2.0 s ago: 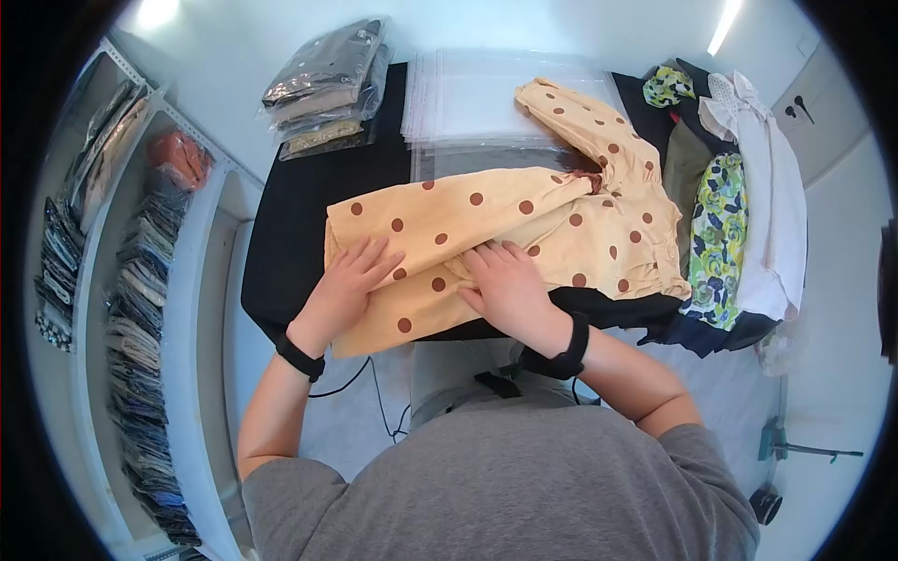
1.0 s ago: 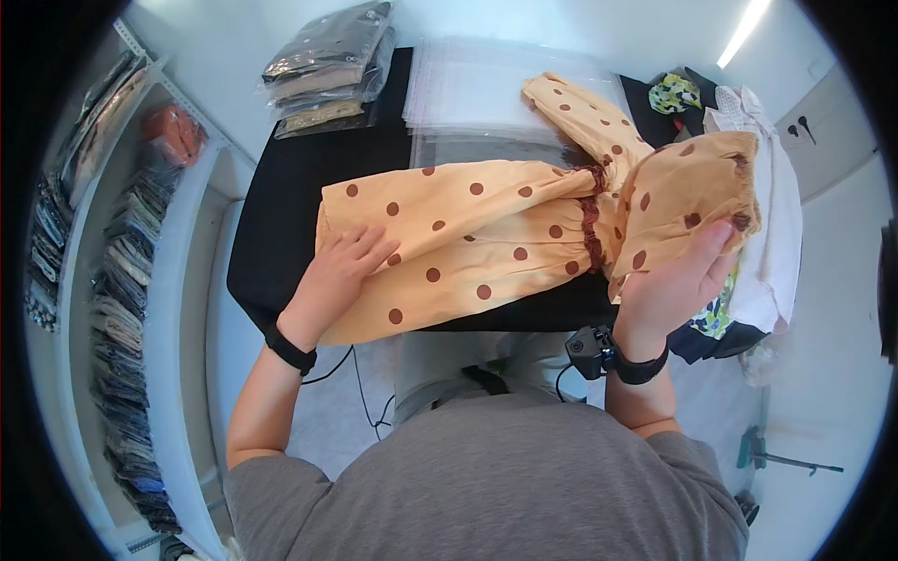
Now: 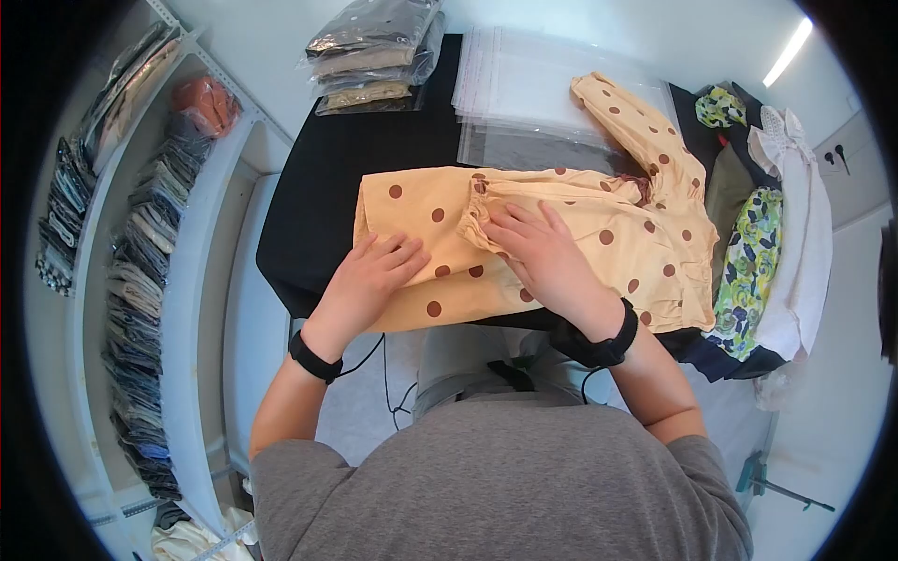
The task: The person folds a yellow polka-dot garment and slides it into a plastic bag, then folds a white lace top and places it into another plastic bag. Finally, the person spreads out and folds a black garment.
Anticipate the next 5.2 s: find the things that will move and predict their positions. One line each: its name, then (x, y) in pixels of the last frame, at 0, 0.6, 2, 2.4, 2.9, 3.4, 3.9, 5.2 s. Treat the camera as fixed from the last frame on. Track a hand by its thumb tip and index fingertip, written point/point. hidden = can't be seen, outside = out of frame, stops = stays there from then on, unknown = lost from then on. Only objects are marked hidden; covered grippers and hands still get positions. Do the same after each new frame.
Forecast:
yellow polka-dot garment: (575, 238) (556, 248) (590, 241) (590, 231) (640, 248) (643, 248) (641, 253) (581, 247)
left hand: (393, 278)/(424, 254) (393, 285)/(373, 240) (489, 312)/(510, 265) (495, 309)/(512, 267) (502, 308)/(515, 273) (667, 344)/(668, 303) (694, 395)/(719, 369) (558, 270)/(567, 220)
right hand: (506, 254)/(490, 225) (443, 251)/(442, 238) (663, 129)/(669, 118) (651, 119)/(658, 121) (783, 239)/(773, 224) (743, 287)/(733, 270) (711, 251)/(701, 235) (593, 254)/(608, 210)

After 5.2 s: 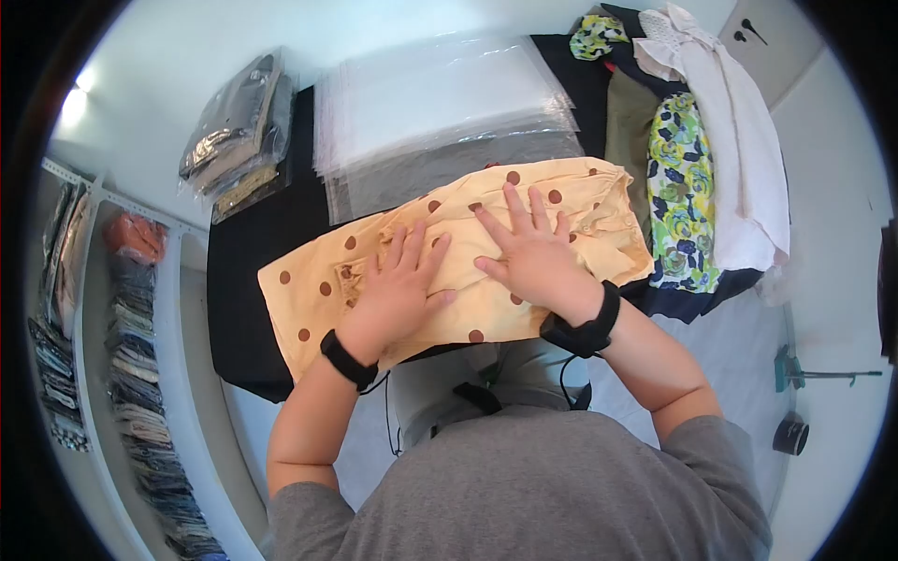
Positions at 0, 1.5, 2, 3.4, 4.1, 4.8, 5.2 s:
yellow polka-dot garment: (466, 259) (462, 263) (464, 250) (421, 266) (495, 231) (501, 230) (481, 250)
left hand: (450, 293)/(441, 239) (432, 261)/(444, 214) (415, 287)/(452, 259) (296, 332)/(305, 326) (431, 233)/(431, 212) (471, 315)/(473, 266) (495, 335)/(494, 264)
right hand: (482, 261)/(482, 208) (572, 201)/(586, 206) (573, 200)/(582, 197) (433, 294)/(424, 255) (424, 320)/(413, 281) (455, 352)/(443, 305) (420, 212)/(430, 200)

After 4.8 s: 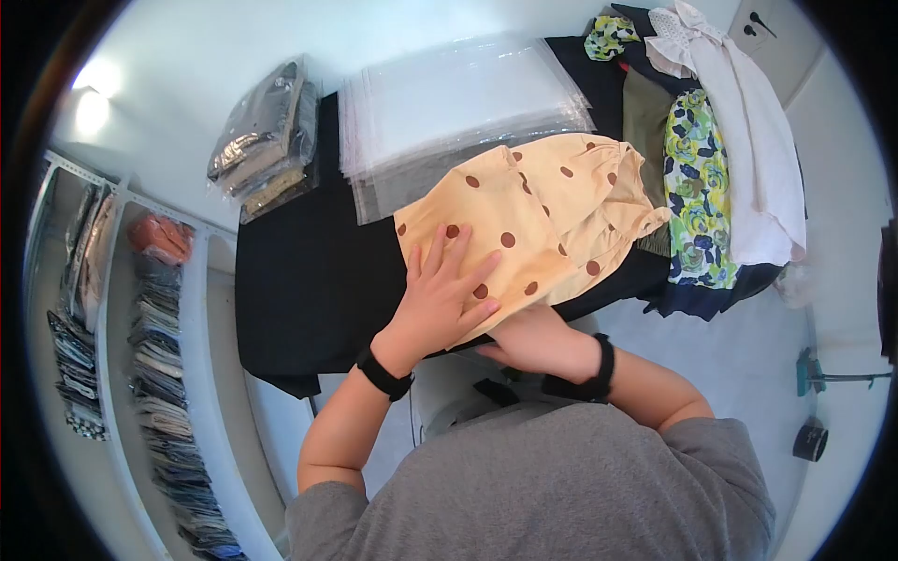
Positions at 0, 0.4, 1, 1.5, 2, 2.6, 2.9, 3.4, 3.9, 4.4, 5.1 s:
yellow polka-dot garment: (522, 224) (503, 243) (499, 245) (514, 225) (471, 273) (524, 251) (531, 248) (533, 256) (526, 251) (518, 253) (518, 248)
left hand: (494, 306)/(496, 259) (517, 327)/(516, 257) (510, 334)/(533, 288) (426, 276)/(401, 245) (392, 287)/(399, 251) (544, 292)/(544, 228) (559, 285)/(564, 228) (563, 282)/(567, 231) (559, 310)/(569, 259) stops
right hand: (478, 343)/(467, 297) (444, 207)/(453, 196) (430, 171)/(432, 166) (517, 256)/(499, 220) (469, 305)/(455, 256) (534, 266)/(497, 253) (532, 276)/(500, 257) (548, 358)/(521, 334) (531, 381)/(520, 349) (528, 217)/(496, 192) (550, 187)/(556, 182)

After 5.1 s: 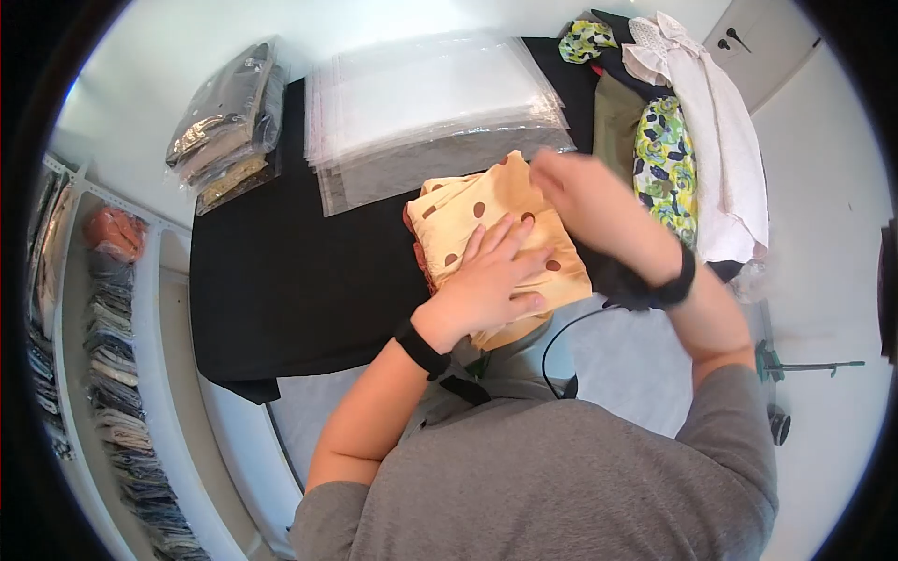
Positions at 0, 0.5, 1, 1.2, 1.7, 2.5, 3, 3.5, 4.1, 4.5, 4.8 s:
yellow polka-dot garment: (498, 241) (495, 248) (492, 211) (487, 238) (484, 241) (497, 230) (479, 256) (479, 249) (551, 226) (645, 221) (687, 229)
clear plastic bag: (435, 164) (435, 164) (435, 164) (435, 164) (435, 164) (435, 164) (435, 164) (435, 164) (431, 162) (459, 193) (475, 188)
left hand: (541, 301)/(552, 253) (450, 253)/(445, 234) (506, 296)/(527, 259) (493, 337)/(508, 275) (480, 331)/(496, 269) (413, 221)/(438, 214) (435, 258)/(435, 236) (428, 264)/(439, 219) (376, 241)/(348, 205) (482, 302)/(492, 268) (430, 277)/(436, 233)
right hand: (537, 180)/(541, 176) (530, 276)/(531, 252) (570, 227)/(530, 228) (594, 219)/(547, 230) (541, 240)/(550, 259) (605, 254)/(555, 219) (527, 254)/(502, 248) (568, 263)/(513, 244) (584, 269)/(573, 232) (666, 283)/(658, 244) (703, 297)/(700, 256)

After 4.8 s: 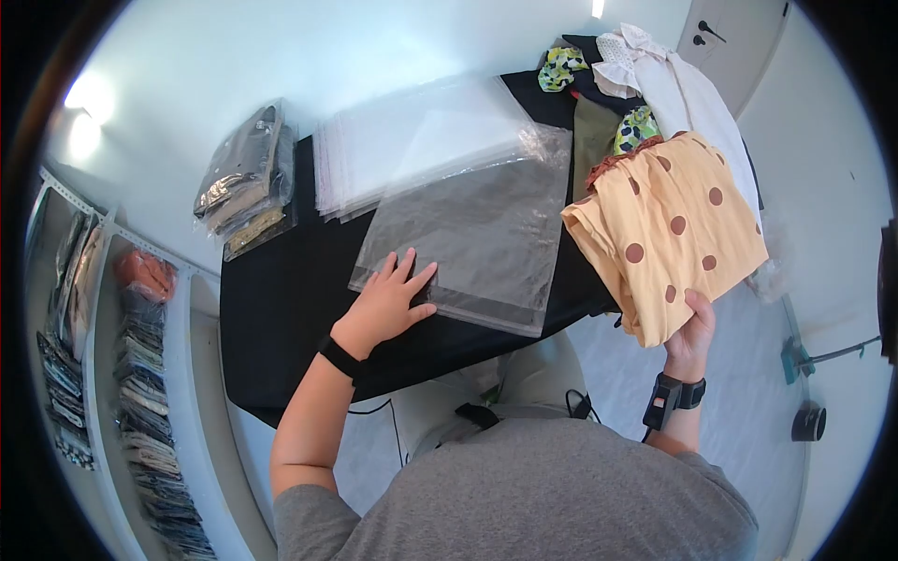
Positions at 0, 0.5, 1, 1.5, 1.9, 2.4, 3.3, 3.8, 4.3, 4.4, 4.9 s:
yellow polka-dot garment: (664, 231) (641, 241) (532, 303) (514, 267) (487, 257) (473, 253) (377, 176) (374, 169) (367, 172) (368, 172) (376, 176)
clear plastic bag: (470, 224) (450, 233) (436, 223) (419, 226) (406, 231) (406, 234) (408, 216) (398, 211) (400, 215) (401, 211) (408, 221)
left hand: (429, 306)/(432, 267) (442, 322)/(444, 289) (412, 281)/(421, 242) (413, 290)/(430, 247) (419, 300)/(434, 256) (526, 350)/(509, 314) (512, 342)/(501, 303) (497, 346)/(492, 322) (455, 326)/(419, 307) (443, 322)/(411, 304) (360, 248)/(337, 225)
right hand: (688, 294)/(683, 256) (673, 301)/(665, 261) (586, 338)/(566, 296) (561, 286)/(538, 260) (505, 290)/(494, 260) (501, 280)/(486, 259) (390, 196)/(384, 177) (381, 189)/(373, 173) (394, 180)/(388, 165) (392, 165)/(387, 148) (375, 197)/(384, 168)

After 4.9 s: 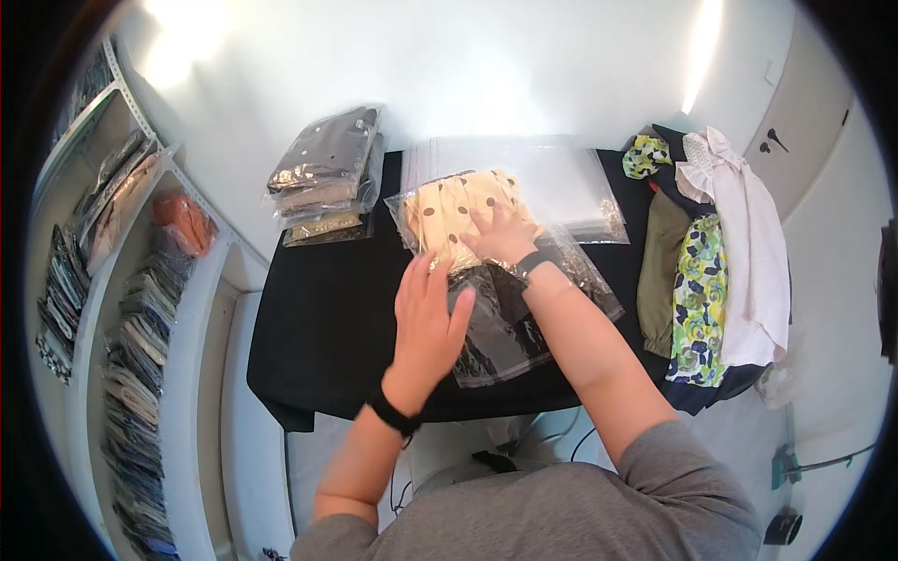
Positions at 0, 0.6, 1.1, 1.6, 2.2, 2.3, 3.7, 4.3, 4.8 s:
yellow polka-dot garment: (467, 217) (470, 217) (474, 220) (487, 235) (490, 293) (488, 292) (489, 322) (475, 317) (469, 311)
clear plastic bag: (498, 273) (495, 268) (500, 272) (501, 279) (498, 345) (497, 342) (488, 322) (477, 317) (469, 311)
left hand: (462, 291)/(444, 260) (460, 306)/(448, 273) (427, 264)/(429, 289) (422, 292)/(421, 299) (417, 347)/(413, 364) (416, 349)/(411, 366) (393, 350)/(402, 372) (384, 345)/(382, 351) (461, 354)/(466, 305)
right hand: (463, 238)/(475, 211) (481, 281)/(486, 244) (545, 211)/(552, 227) (555, 268)/(552, 269) (553, 236)/(556, 253) (542, 240)/(548, 253) (592, 329)/(586, 350) (493, 347)/(489, 315) (499, 337)/(479, 308)

